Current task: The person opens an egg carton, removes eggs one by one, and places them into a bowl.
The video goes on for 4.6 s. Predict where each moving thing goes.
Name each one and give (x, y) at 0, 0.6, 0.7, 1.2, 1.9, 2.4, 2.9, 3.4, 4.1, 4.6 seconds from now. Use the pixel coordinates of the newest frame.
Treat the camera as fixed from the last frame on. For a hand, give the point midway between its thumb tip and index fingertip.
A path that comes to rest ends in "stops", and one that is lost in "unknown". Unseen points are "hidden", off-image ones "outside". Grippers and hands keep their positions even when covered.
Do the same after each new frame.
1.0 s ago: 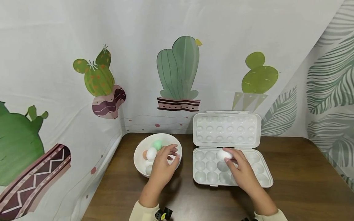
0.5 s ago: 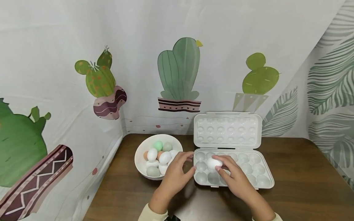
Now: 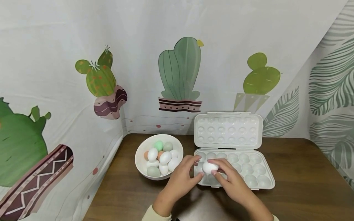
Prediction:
white egg: (210, 168) (207, 170) (207, 170) (205, 171) (193, 162) (180, 157) (166, 155) (159, 157) (157, 160) (156, 160)
left hand: (198, 165) (202, 169) (203, 169) (201, 170) (191, 162) (177, 157) (164, 155) (156, 156) (154, 160) (152, 160)

